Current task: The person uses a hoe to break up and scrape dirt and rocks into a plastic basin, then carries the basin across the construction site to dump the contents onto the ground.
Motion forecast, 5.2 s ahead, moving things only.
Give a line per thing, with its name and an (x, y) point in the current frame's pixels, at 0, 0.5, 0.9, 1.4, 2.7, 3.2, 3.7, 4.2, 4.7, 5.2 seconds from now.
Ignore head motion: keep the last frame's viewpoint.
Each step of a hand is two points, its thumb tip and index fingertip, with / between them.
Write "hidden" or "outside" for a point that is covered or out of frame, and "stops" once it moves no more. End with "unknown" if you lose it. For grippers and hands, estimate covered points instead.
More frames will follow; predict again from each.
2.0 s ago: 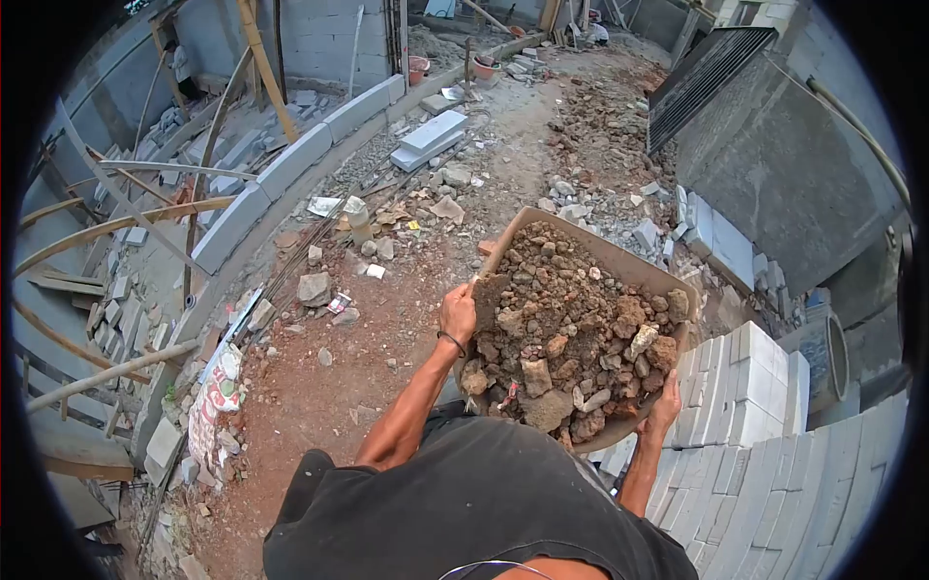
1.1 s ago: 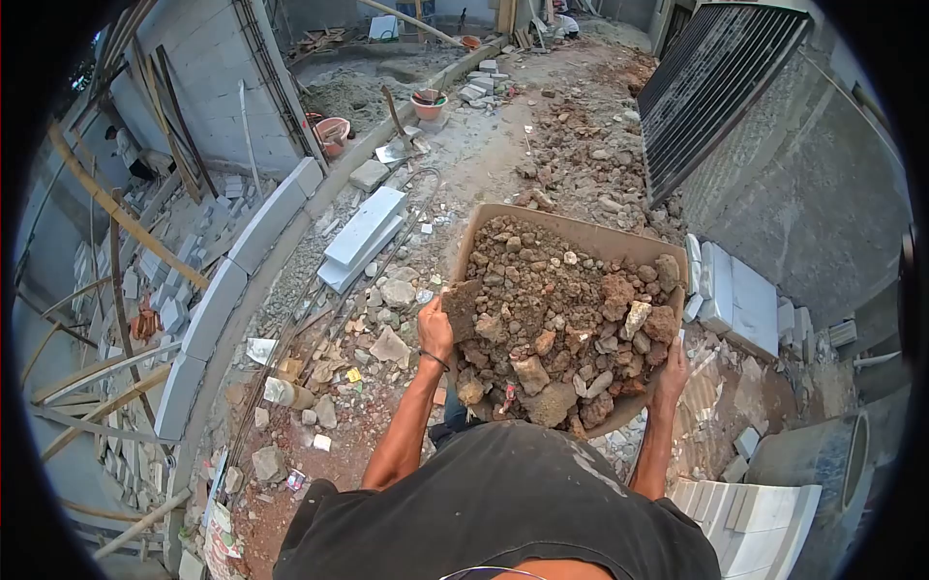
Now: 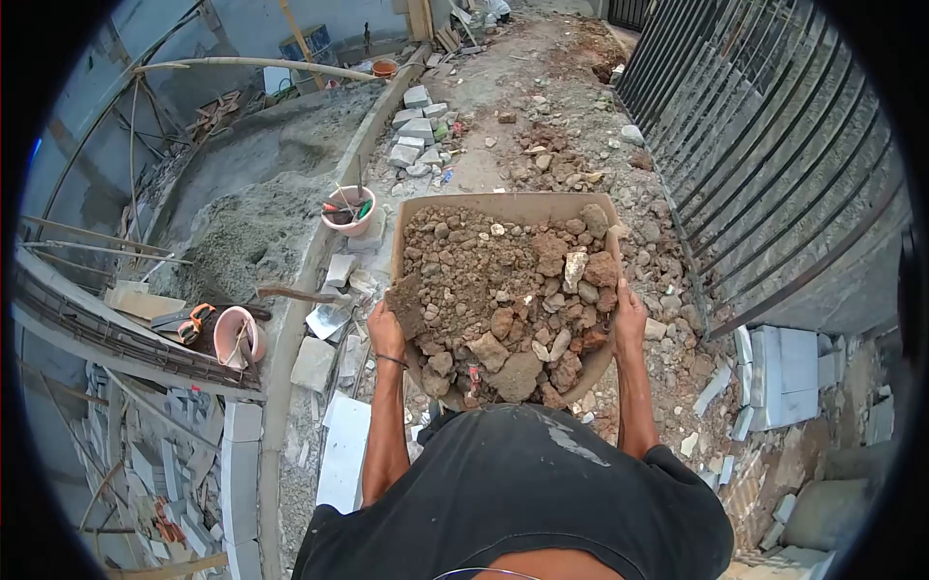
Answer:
tan plastic scoop basin: (505, 300) (468, 122) (490, 68) (493, 30) outside outside outside outside outside outside
left hand: (392, 304)/(404, 294) (391, 125)/(399, 127) (434, 60)/(440, 65) (451, 32)/(456, 34) outside outside outside outside outside outside
right hand: (627, 279)/(618, 298) (551, 115)/(544, 126) (552, 74)/(547, 81) (536, 30)/(534, 36) outside outside outside outside stops

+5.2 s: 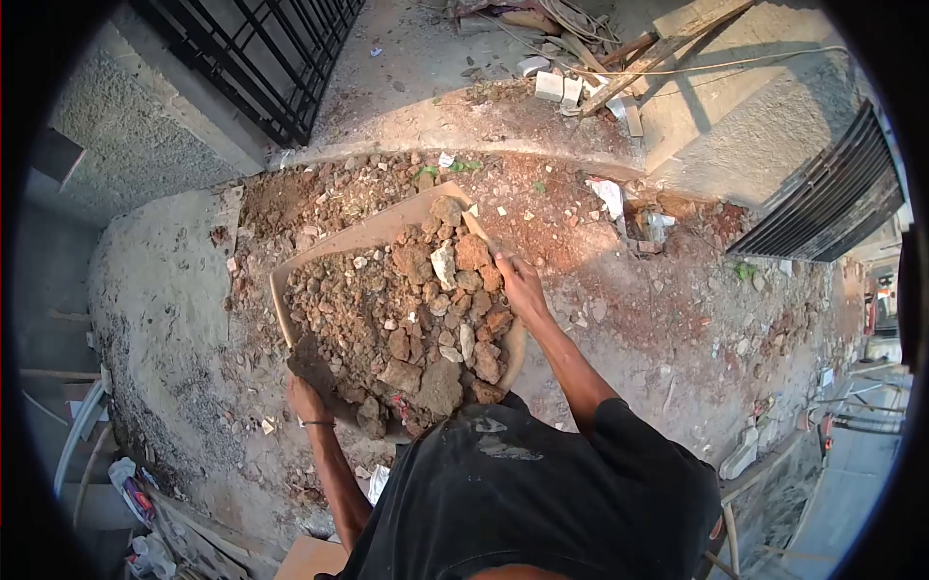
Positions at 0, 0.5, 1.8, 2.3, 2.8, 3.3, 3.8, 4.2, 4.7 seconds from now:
tan plastic scoop basin: (399, 312) (400, 295) (493, 218) (434, 192) (418, 175) (481, 179) (588, 188) (520, 128) (523, 114)
left hand: (293, 364)/(304, 354) (290, 306)/(306, 306) (420, 209)/(418, 198) (354, 174)/(358, 183) (343, 148)/(349, 152) (333, 151)/(337, 157) (326, 242)/(326, 247) (272, 282)/(278, 287) (273, 147)/(279, 158)
right hand: (498, 255)/(504, 276) (511, 262)/(514, 286) (560, 196)/(559, 200) (503, 153)/(502, 157) (488, 147)/(488, 153) (551, 182)/(550, 181) (607, 170)/(612, 188) (572, 121)/(578, 130) (559, 103)/(572, 107)

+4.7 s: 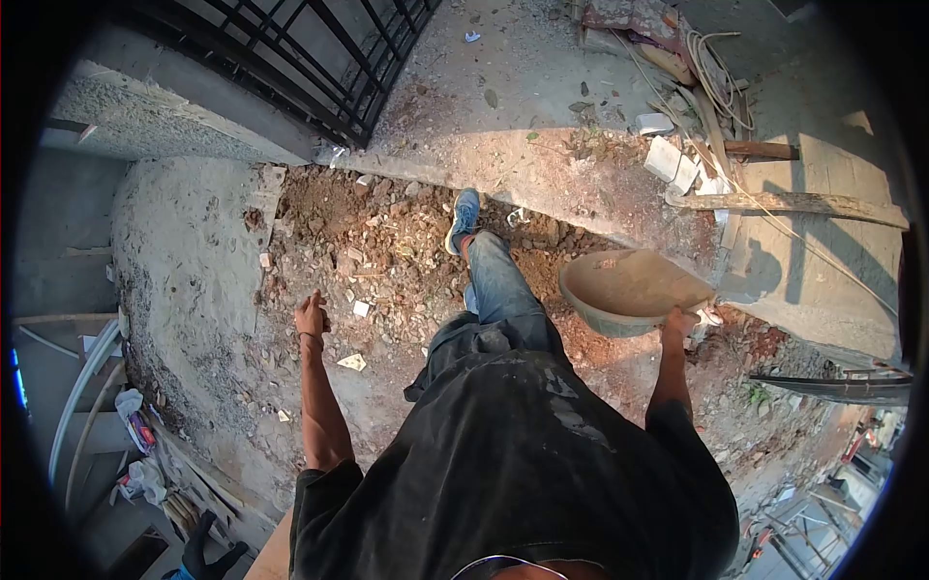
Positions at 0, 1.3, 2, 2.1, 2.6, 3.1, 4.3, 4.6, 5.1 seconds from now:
tan plastic scoop basin: (631, 291) (649, 333) (631, 361) (628, 351) (620, 265) (626, 226) (454, 223) (482, 221) (466, 287)
left hand: (315, 290)/(323, 303) (390, 317)/(391, 327) (381, 316)/(383, 328) (375, 322)/(379, 332) (399, 260)/(401, 274) (442, 90)/(436, 105) (501, 46)/(489, 46) (518, 43)/(506, 42) (575, 87)/(564, 84)
right hand: (674, 308)/(685, 313) (684, 349)/(695, 356) (662, 368)/(675, 370) (657, 361)/(670, 360) (647, 268)/(665, 265) (659, 251)/(673, 252) (438, 242)/(449, 267) (445, 244)/(450, 274) (447, 299)/(451, 323)

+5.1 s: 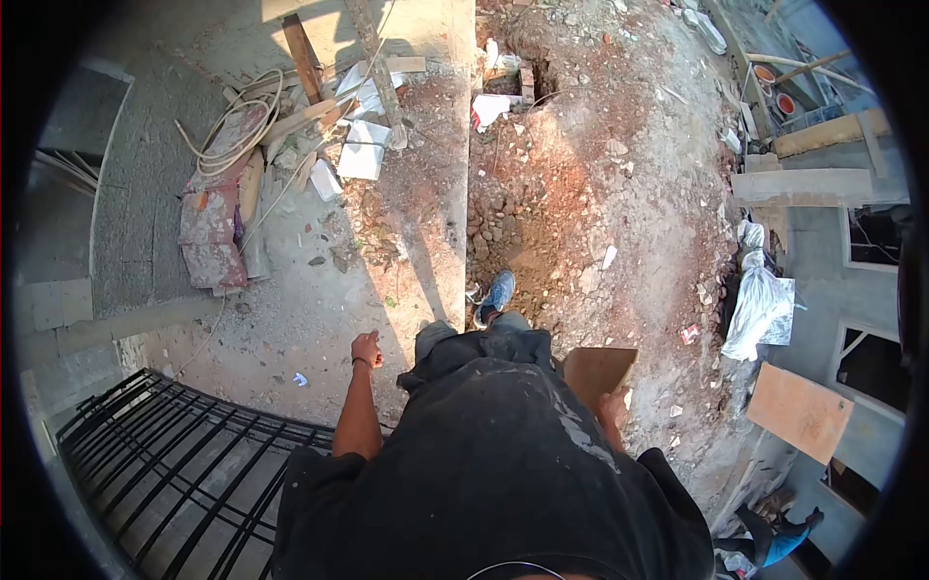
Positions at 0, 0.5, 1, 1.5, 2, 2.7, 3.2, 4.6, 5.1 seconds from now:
tan plastic scoop basin: (597, 377) (613, 283) (637, 283) (640, 223) (641, 235) (628, 246) (591, 270) (570, 379) (534, 421)
left hand: (378, 330)/(378, 340) (429, 228)/(422, 236) (445, 159)/(437, 167) (455, 168)/(451, 174) (488, 97)/(481, 104) (469, 119)/(462, 124) (470, 114)/(462, 118) (564, 181)/(559, 179) (608, 201)/(602, 198)
right hand: (611, 392)/(626, 383) (640, 315)/(654, 310) (658, 300)/(672, 302) (668, 246)/(677, 241) (659, 262)/(672, 263) (644, 276)/(659, 275) (602, 299)/(616, 307) (559, 410)/(567, 423) (519, 452)/(522, 468)

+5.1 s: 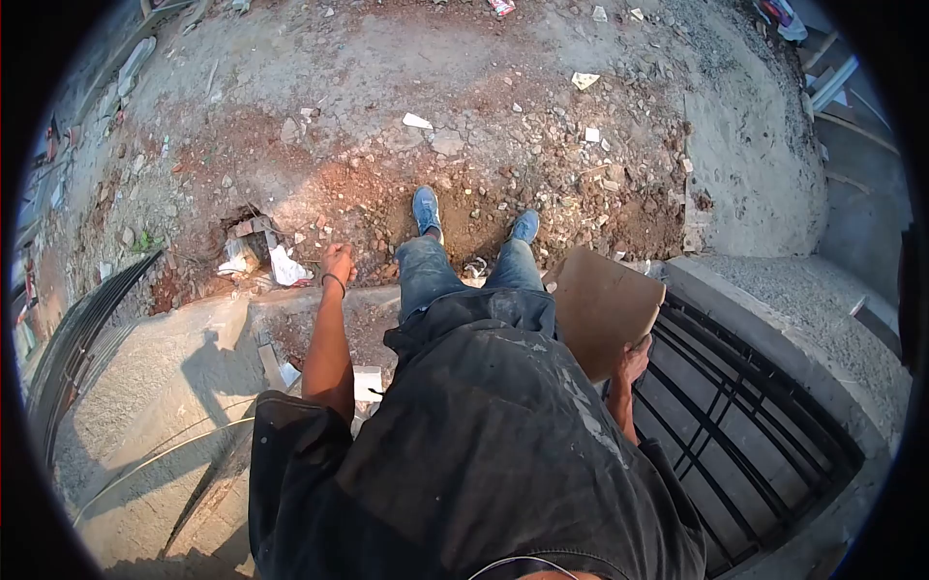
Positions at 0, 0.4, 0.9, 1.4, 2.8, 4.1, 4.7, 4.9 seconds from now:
tan plastic scoop basin: (604, 310) (657, 323) (654, 333) (663, 277) (452, 59) (297, 55) (202, 45) (170, 61)
left hand: (349, 244)/(348, 248) (449, 274)/(446, 280) (442, 230)/(441, 236) (477, 234)/(476, 238) (415, 213)/(419, 219) (221, 184)/(229, 188) (127, 160)/(132, 161) (146, 162)/(150, 163)
right hand: (631, 339)/(649, 333) (682, 347)/(696, 340) (675, 366)/(688, 360) (678, 287)/(690, 277) (501, 55)/(491, 38) (324, 59)/(334, 48) (206, 35)/(214, 28) (154, 51)/(152, 59)

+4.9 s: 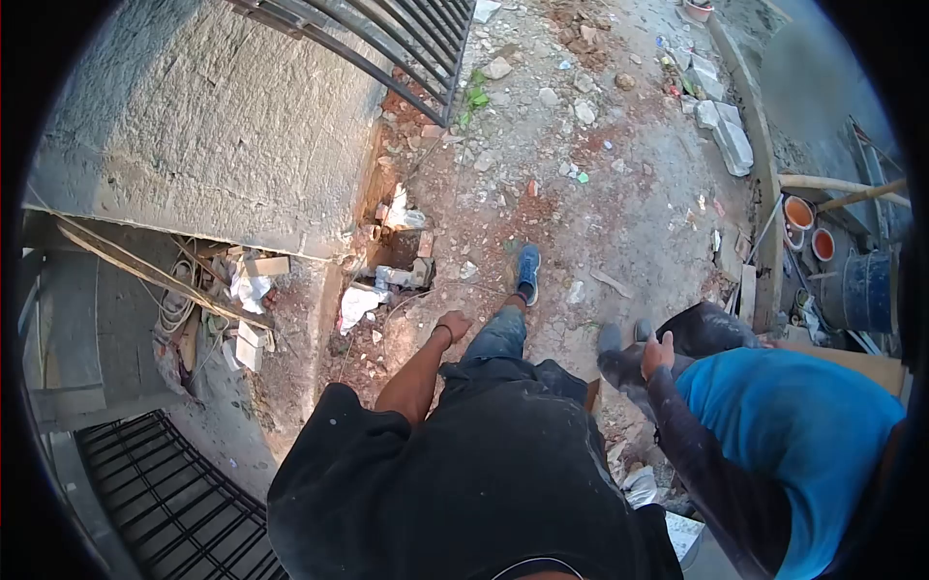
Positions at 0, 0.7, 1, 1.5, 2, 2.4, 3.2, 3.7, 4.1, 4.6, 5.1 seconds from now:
tan plastic scoop basin: (591, 396) hidden hidden hidden hidden hidden hidden hidden outside outside outside
left hand: (467, 320)/(463, 321) (574, 131)/(570, 137) (557, 176)/(554, 185) (618, 51)/(613, 56) (615, 83)/(612, 89) (617, 6)/(616, 9) (623, 2)/(620, 5) outside outside outside outside
right hand: (644, 366)/(637, 352) (718, 214)/(704, 205) (714, 153)/(701, 150) (710, 57)/(706, 59) outside outside outside outside outside outside outside

